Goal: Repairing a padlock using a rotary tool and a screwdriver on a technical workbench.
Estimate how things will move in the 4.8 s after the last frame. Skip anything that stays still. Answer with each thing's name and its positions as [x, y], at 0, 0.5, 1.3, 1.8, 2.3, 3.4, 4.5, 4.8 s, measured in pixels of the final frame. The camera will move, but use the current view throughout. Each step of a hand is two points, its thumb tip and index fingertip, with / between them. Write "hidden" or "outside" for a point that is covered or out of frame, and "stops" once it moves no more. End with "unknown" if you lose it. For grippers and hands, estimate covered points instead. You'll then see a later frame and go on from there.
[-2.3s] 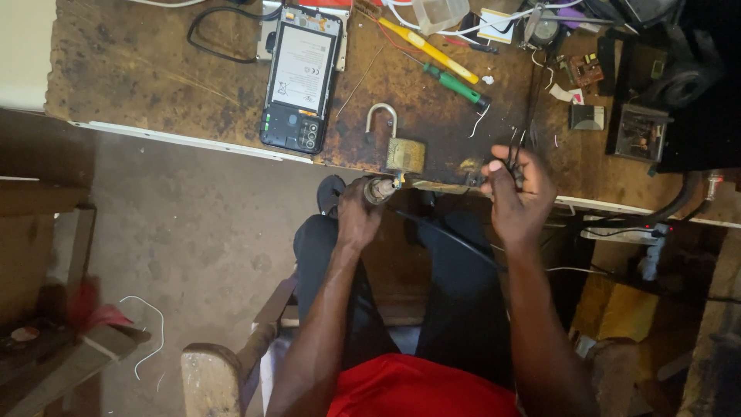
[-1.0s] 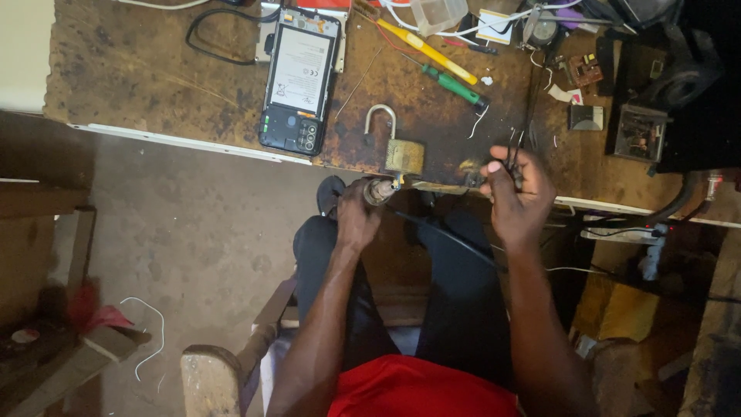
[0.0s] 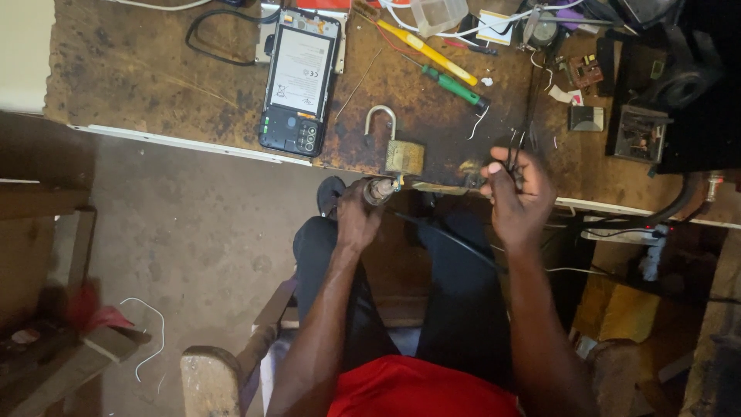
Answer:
black curved-tip tweezers: [511, 162] [511, 162] [512, 162] [512, 162] [512, 163] [386, 261] [385, 242] [387, 236]
right hand: [496, 167]/[496, 153] [496, 165]/[495, 152] [497, 165]/[495, 153] [496, 166]/[496, 153] [495, 166]/[495, 154] [385, 269]/[384, 260] [383, 244]/[384, 242] [385, 239]/[385, 237]

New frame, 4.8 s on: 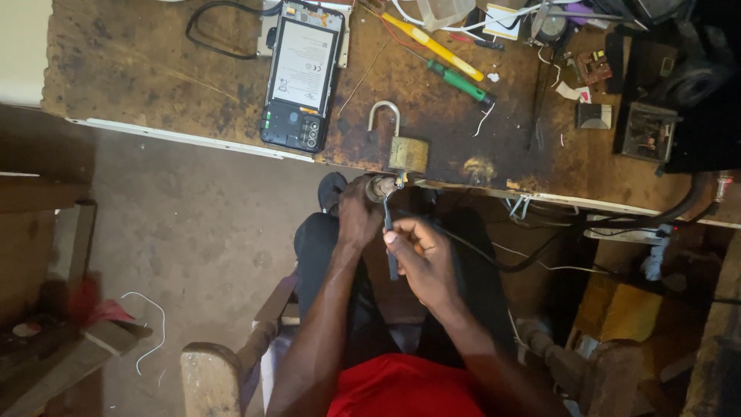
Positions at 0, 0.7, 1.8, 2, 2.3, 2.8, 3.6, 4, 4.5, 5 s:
corded hot air gun handpiece with metal nozzle: [379, 188] [379, 188] [379, 189] [379, 189] [379, 188] [379, 188] [379, 188] [378, 189] [380, 190] [388, 208]
black curved-tip tweezers: [390, 235] [393, 229] [390, 234] [392, 232] [393, 230] [394, 229] [391, 231] [391, 232] [382, 246] [412, 257]
left hand: [386, 197]/[379, 183] [389, 195]/[381, 183] [391, 197]/[382, 181] [387, 200]/[381, 182] [389, 198]/[382, 182] [389, 196]/[380, 180] [392, 196]/[381, 180] [390, 196]/[381, 183] [385, 200]/[377, 181] [389, 212]/[390, 189]
right hand: [388, 238]/[388, 235] [392, 231]/[392, 229] [390, 234]/[389, 230] [391, 233]/[389, 228] [392, 232]/[390, 226] [393, 231]/[391, 225] [389, 231]/[387, 225] [389, 232]/[388, 226] [380, 255]/[382, 252] [403, 259]/[404, 250]

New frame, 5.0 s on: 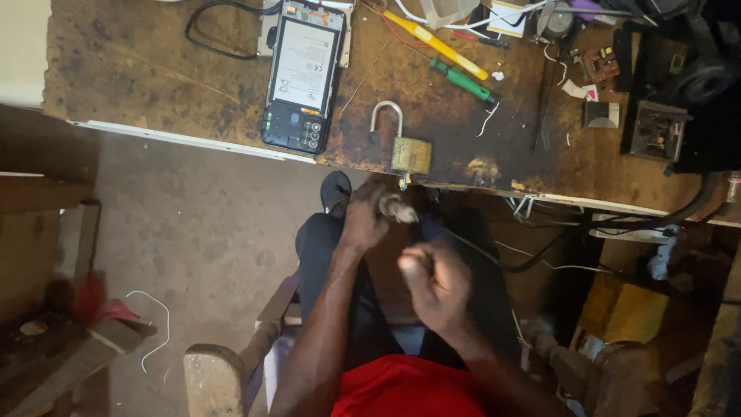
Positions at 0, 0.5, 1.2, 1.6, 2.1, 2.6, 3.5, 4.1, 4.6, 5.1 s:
corded hot air gun handpiece with metal nozzle: [390, 206] [398, 213] [398, 213] [401, 214] [406, 229] [337, 260] [353, 248] stops
black curved-tip tweezers: [415, 257] [432, 210] [437, 204] [443, 207] [466, 236] [733, 278] outside outside outside outside
left hand: [391, 210]/[392, 187] [390, 220]/[397, 192] [387, 222]/[395, 192] [387, 226]/[395, 193] [392, 239]/[396, 208] [382, 245]/[370, 240] [389, 240]/[380, 234] stops
right hand: [405, 259]/[406, 250] [427, 196]/[426, 188] [430, 189]/[428, 180] [431, 195]/[428, 186] [455, 227]/[451, 216] [714, 236]/[709, 237] outside outside outside outside

